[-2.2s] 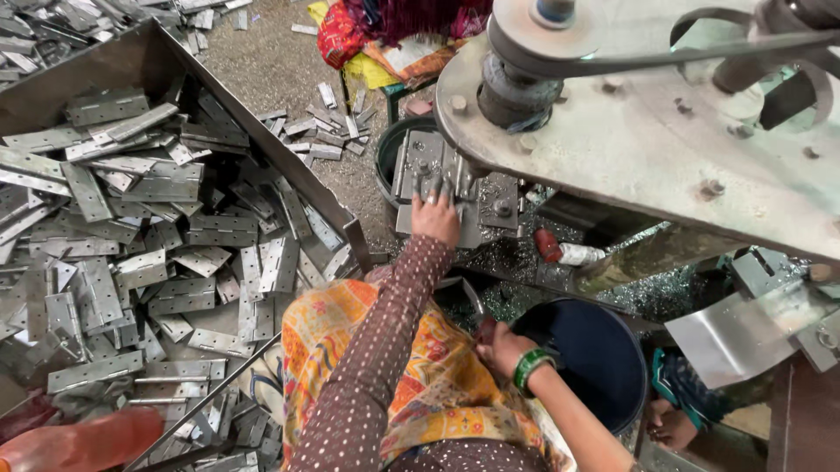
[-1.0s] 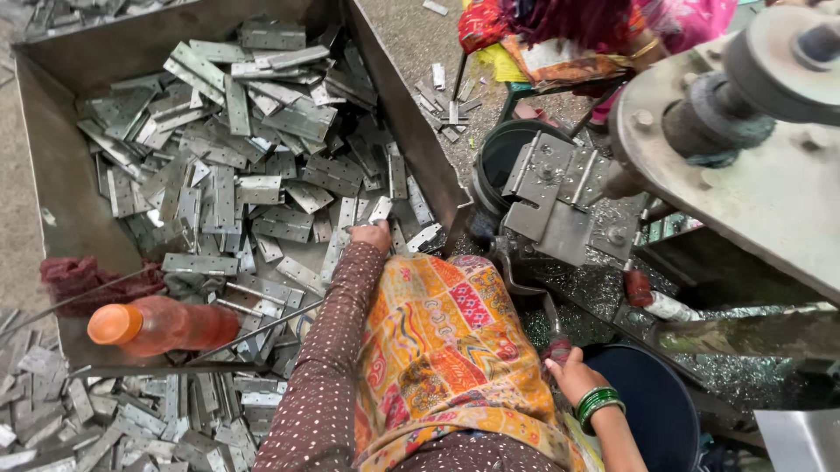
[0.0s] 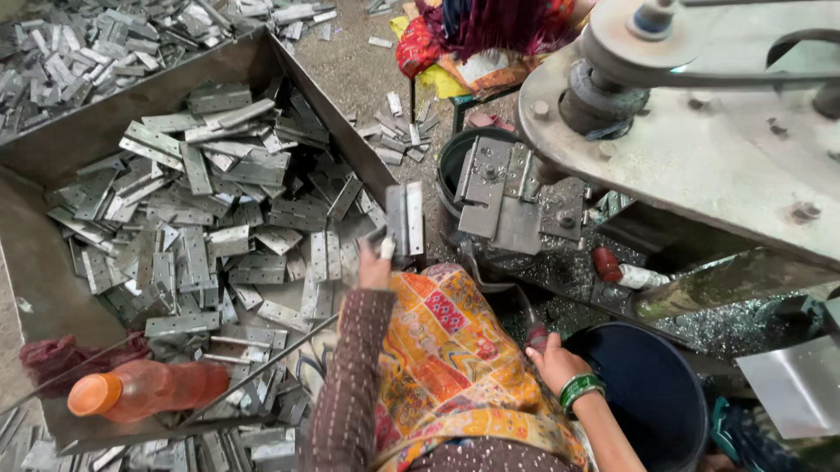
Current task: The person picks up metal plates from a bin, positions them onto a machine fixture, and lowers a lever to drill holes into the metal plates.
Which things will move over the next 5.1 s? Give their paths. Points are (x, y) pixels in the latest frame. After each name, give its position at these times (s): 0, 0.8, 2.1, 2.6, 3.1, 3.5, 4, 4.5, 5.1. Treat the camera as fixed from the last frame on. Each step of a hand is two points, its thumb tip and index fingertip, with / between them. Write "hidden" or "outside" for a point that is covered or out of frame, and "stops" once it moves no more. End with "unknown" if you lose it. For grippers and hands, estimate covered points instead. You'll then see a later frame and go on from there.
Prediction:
bent metal lever with red handle: (535, 329) (534, 335) (533, 317) (525, 325) (531, 320) (519, 332) (519, 325) (527, 324) (526, 330)
steel hinge plate: (406, 219) (410, 211) (513, 219) (511, 209) (515, 205) (517, 204) (516, 182) (519, 175) (520, 171)
left hand: (385, 239)/(378, 227) (390, 241)/(386, 226) (514, 261)/(500, 241) (517, 245)/(506, 230) (514, 246)/(506, 234) (512, 240)/(506, 228) (513, 223)/(506, 217) (520, 217)/(513, 215) (513, 211)/(509, 215)
right hand: (530, 352)/(555, 350) (529, 352)/(552, 350) (528, 337)/(552, 331) (519, 344)/(540, 337) (525, 339)/(551, 334) (511, 344)/(529, 333) (510, 345)/(534, 329) (525, 348)/(544, 338) (530, 342)/(541, 336)

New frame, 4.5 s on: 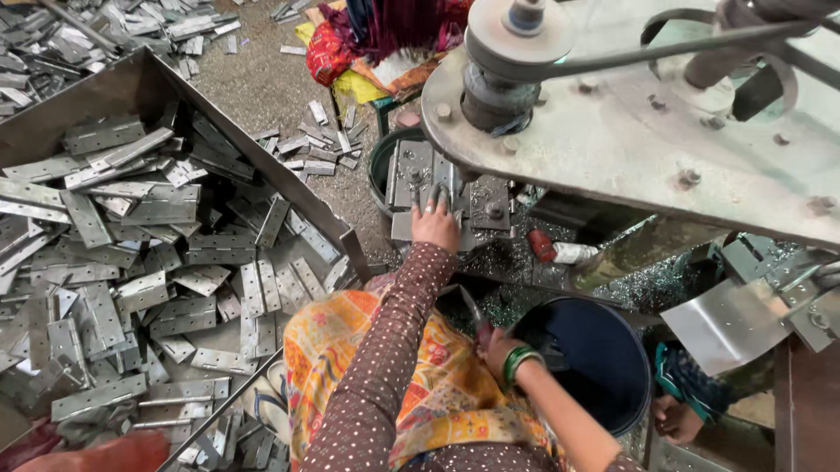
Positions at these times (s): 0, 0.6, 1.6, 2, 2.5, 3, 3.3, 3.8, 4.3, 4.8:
steel hinge plate: (448, 184) (448, 180) (449, 180) (450, 247) (426, 228) (450, 227) (445, 213) (445, 202) (446, 198) (444, 193)
left hand: (456, 224)/(449, 222) (449, 220)/(445, 223) (446, 218)/(444, 218) (438, 276)/(440, 256) (444, 233)/(441, 216) (454, 259)/(441, 234) (448, 248)/(438, 229) (446, 235)/(441, 225) (446, 235)/(441, 227) (447, 237)/(443, 235)
right hand: (484, 350)/(500, 336) (487, 343)/(497, 335) (487, 344)/(501, 338) (482, 343)/(501, 339) (483, 341)/(497, 336) (483, 341)/(500, 336) (470, 350)/(483, 337) (487, 345)/(504, 335) (481, 346)/(498, 338) (476, 340)/(488, 335)

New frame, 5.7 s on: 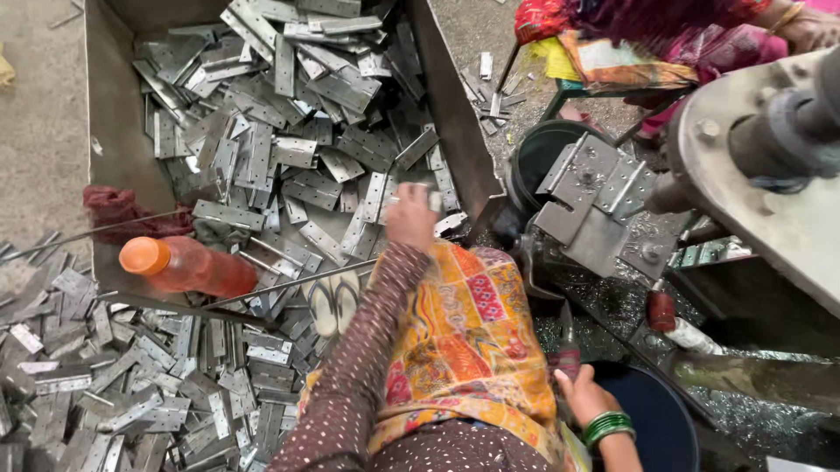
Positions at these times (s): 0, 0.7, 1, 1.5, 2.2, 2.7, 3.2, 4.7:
bent metal lever with red handle: (567, 349) (571, 348) (559, 339) (568, 333) (570, 337) (549, 339) (547, 337) (566, 333)
steel hinge plate: (382, 198) (391, 208) (426, 192) (600, 233) (608, 224) (606, 218) (612, 201) (615, 186)
left hand: (427, 209)/(424, 192) (388, 210)/(372, 197) (408, 199)/(385, 178) (565, 248)/(567, 224) (591, 264)/(584, 240) (581, 256)/(579, 240) (590, 237)/(584, 226) (594, 225)/(590, 217)
right hand: (558, 373)/(583, 378) (560, 370)/(584, 376) (549, 361)/(573, 363) (557, 353)/(579, 358) (557, 357)/(583, 357) (544, 352)/(555, 359) (538, 350)/(554, 350) (558, 358)/(581, 363)

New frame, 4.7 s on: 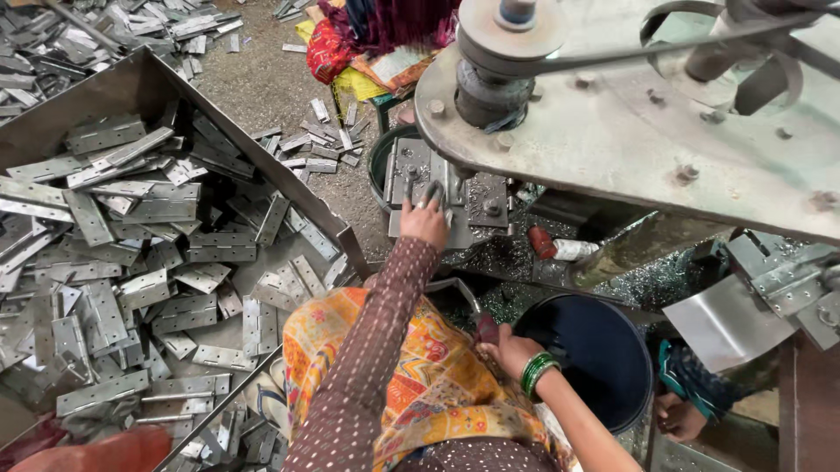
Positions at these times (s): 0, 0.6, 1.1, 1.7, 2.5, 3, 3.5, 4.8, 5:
bent metal lever with red handle: (483, 320) (485, 319) (485, 319) (472, 329) (476, 329) (475, 331) (481, 336) (499, 336) (490, 339)
steel hinge plate: (444, 184) (451, 221) (425, 225) (450, 213) (448, 198) (450, 188) (449, 185) hidden hidden
steel hinge plate: (281, 287) (281, 287) (281, 287) (281, 287) (281, 287) (281, 287) (281, 287) (275, 309) (265, 292)
left hand: (446, 223)/(442, 216) (448, 241)/(448, 230) (431, 257)/(413, 227) (454, 247)/(443, 228) (449, 236)/(442, 225) (451, 227)/(445, 217) (453, 221)/(443, 225) (267, 302)/(258, 282) (260, 296)/(262, 277)
right hand: (486, 346)/(508, 339) (484, 342)/(503, 334) (486, 344)/(508, 334) (469, 349)/(487, 337) (475, 344)/(489, 335) (463, 344)/(485, 327) (479, 346)/(491, 336) (501, 363)/(523, 354) (492, 363)/(515, 353)

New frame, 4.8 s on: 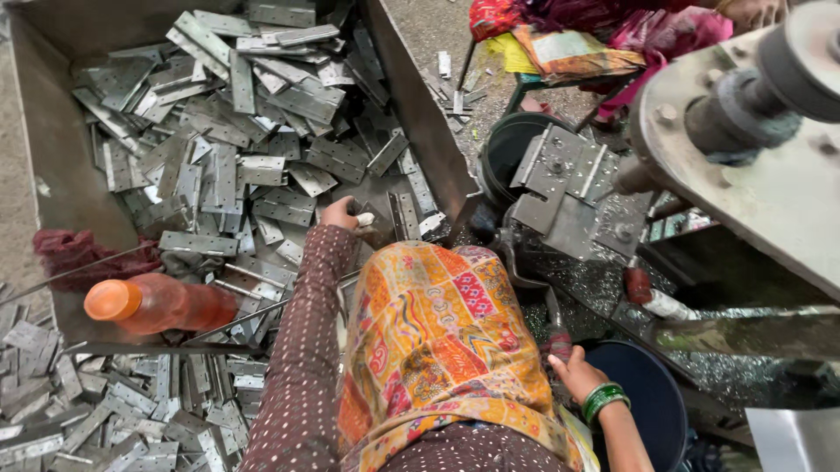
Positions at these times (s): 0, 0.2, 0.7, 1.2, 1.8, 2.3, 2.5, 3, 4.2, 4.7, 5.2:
bent metal lever with red handle: (558, 333) (550, 333) (550, 327) (556, 323) (557, 320) (556, 319) (553, 320) (546, 321) (550, 320) (550, 321) (537, 328)
steel hinge plate: (365, 226) (380, 206) (489, 131) (535, 191) (586, 240) (587, 213) (594, 207) (591, 201) (585, 186) (599, 182) (600, 179)
left hand: (356, 216)/(354, 195) (366, 208)/(374, 191) (467, 196)/(464, 198) (504, 222)/(502, 224) (555, 272)/(563, 259) (561, 256)/(566, 242) (569, 249)/(572, 225) (562, 241)/(553, 230) (558, 221)/(551, 213) (567, 219)/(557, 217) (567, 221)/(558, 221)
right hand: (552, 358)/(575, 359) (545, 356)/(568, 355) (544, 349)/(564, 348) (549, 345)/(570, 347) (550, 343)/(571, 343) (548, 342)/(568, 343) (548, 340)/(567, 340) (538, 343)/(559, 346) (545, 346)/(567, 341) (541, 342)/(562, 338) (540, 329)/(553, 322)

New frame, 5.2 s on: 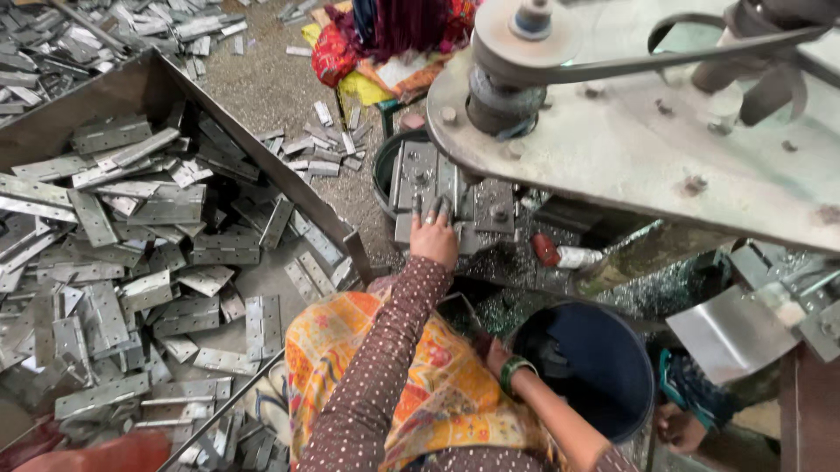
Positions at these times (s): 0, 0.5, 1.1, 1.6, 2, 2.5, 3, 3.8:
steel hinge plate: (453, 190) (451, 184) (457, 250) (423, 218) (441, 223) (449, 218) (452, 202) (454, 183)
left hand: (454, 232)/(448, 234) (448, 215)/(442, 222) (449, 277)/(447, 259) (444, 226)/(447, 210) (451, 255)/(432, 235) (452, 261)/(440, 245) (449, 231)/(445, 224) (458, 231)/(450, 225)
right hand: (480, 335)/(492, 323) (471, 355)/(494, 340) (490, 355)/(510, 346) (484, 351)/(501, 337) (488, 351)/(508, 336) (466, 356)/(490, 336) (471, 348)/(493, 325) (480, 328)/(488, 337)

